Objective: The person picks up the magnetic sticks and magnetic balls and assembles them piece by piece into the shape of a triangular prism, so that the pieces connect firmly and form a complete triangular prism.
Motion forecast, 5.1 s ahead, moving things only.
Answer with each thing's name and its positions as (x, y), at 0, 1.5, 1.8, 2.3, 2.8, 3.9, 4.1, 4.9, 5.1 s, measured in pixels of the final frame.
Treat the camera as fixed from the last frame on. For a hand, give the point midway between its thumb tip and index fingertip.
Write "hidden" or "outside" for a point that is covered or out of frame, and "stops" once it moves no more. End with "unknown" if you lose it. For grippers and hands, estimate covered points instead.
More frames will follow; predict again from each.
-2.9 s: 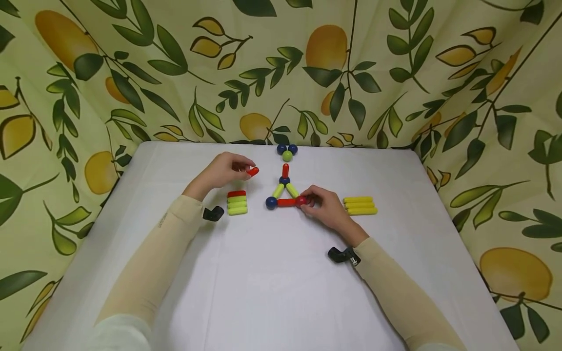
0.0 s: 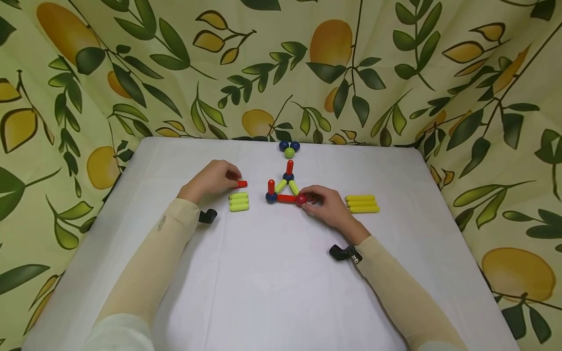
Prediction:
short red magnetic stick: (241, 184) (303, 189) stops
left hand: (240, 184) (305, 191) (306, 191) (308, 177) (276, 137) (285, 145) (285, 146) (286, 141) (287, 137)

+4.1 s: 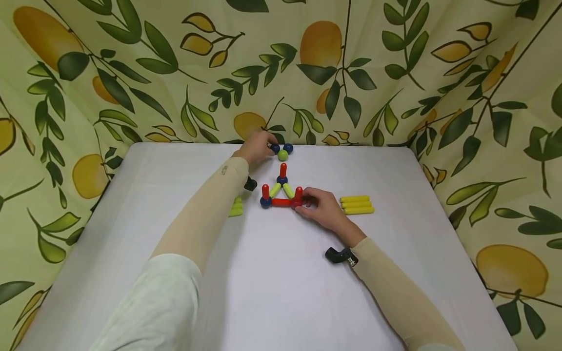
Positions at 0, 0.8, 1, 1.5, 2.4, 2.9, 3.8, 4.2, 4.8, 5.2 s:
blue magnetic ball: (276, 148) (274, 144) (278, 141) (281, 145) (284, 159) stops
lime green magnetic ball: (283, 155) (283, 155) (283, 155) (283, 155) (283, 155) (283, 155) (283, 155) (284, 152) (279, 154) (271, 153)
left hand: (278, 149) (278, 143) (279, 140) (284, 145) (286, 160) (286, 159) (284, 143) (282, 150) (283, 159) (275, 153)

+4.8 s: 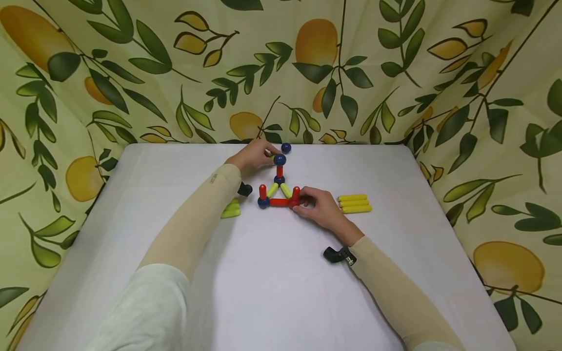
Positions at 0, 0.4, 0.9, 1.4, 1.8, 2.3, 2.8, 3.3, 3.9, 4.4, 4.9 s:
lime green magnetic ball: (276, 154) (268, 153) (261, 149) (259, 162) (261, 176) (260, 181) stops
left hand: (280, 158) (272, 152) (264, 148) (262, 163) (264, 176) (264, 181) (265, 184) (265, 197) (266, 203) stops
right hand: (297, 204) (297, 204) (297, 204) (297, 204) (297, 204) (297, 204) (297, 204) (297, 203) (304, 147) (298, 137) (288, 144)

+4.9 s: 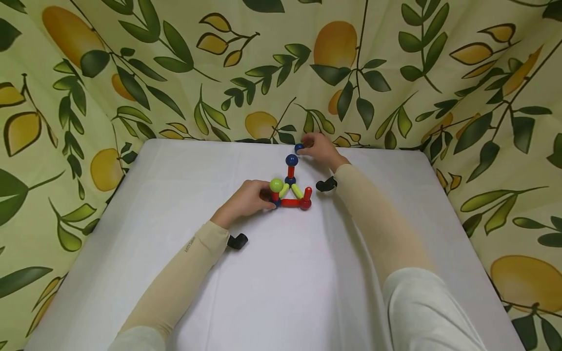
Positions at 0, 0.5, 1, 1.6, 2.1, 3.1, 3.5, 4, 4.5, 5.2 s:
blue magnetic ball: (299, 148) (302, 146) (316, 145) (314, 175) (310, 184) stops
long yellow magnetic stick: (365, 201) (365, 201) (365, 201) (365, 201) (365, 201) (365, 201) (362, 201) (360, 198) (357, 190) (315, 153)
right hand: (302, 145) (304, 145) (318, 144) (315, 176) (311, 186) (364, 190) (367, 199) (366, 199) (362, 192) (318, 154)

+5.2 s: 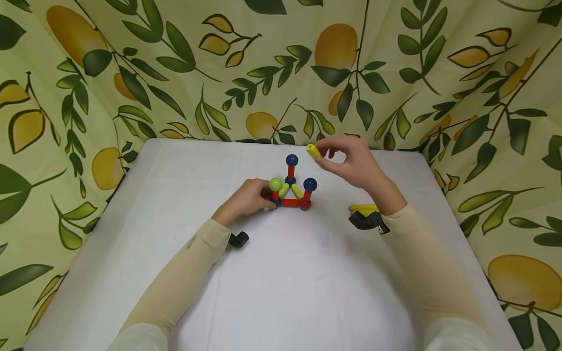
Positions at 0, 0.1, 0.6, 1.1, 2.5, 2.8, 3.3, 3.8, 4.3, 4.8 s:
long yellow magnetic stick: (315, 153) (307, 153) (291, 168) (292, 186) (293, 194) stops
short lime green magnetic stick: hidden hidden hidden hidden hidden hidden (242, 197) (245, 192) (245, 193) (253, 177)
left hand: (278, 201) (278, 202) (278, 201) (278, 201) (279, 201) (266, 191) (243, 195) (245, 190) (247, 193) (256, 179)
right hand: (318, 154) (309, 155) (291, 168) (291, 184) (303, 182) (311, 198) stops

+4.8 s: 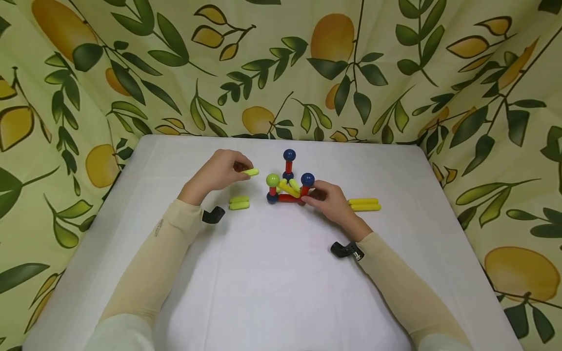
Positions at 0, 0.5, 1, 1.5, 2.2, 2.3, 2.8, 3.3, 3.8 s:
short red magnetic stick: (305, 191) (305, 191) (305, 191) (305, 191) (305, 191) (304, 192) (300, 198) (281, 203) (275, 199)
blue magnetic ball: (290, 155) (290, 155) (290, 155) (290, 155) (290, 155) (290, 155) (301, 158) (313, 175) (312, 181)
lime green magnetic ball: (273, 180) (273, 180) (273, 180) (273, 180) (273, 180) (273, 180) (271, 173) (277, 165) (282, 161)
blue magnetic ball: (307, 180) (307, 180) (307, 180) (307, 180) (307, 180) (307, 180) (302, 189) (282, 193) (276, 189)
short lime green magnetic stick: (249, 173) (280, 167) (291, 176) (292, 180) (290, 181) (290, 180) (286, 180) (280, 179) (279, 174)
left hand: (252, 174) (283, 169) (294, 178) (294, 182) (271, 196) (275, 196) (274, 188) (277, 182) (282, 178)
right hand: (306, 196) (305, 196) (304, 196) (305, 194) (307, 198) (307, 198) (301, 204) (288, 214) (283, 214)

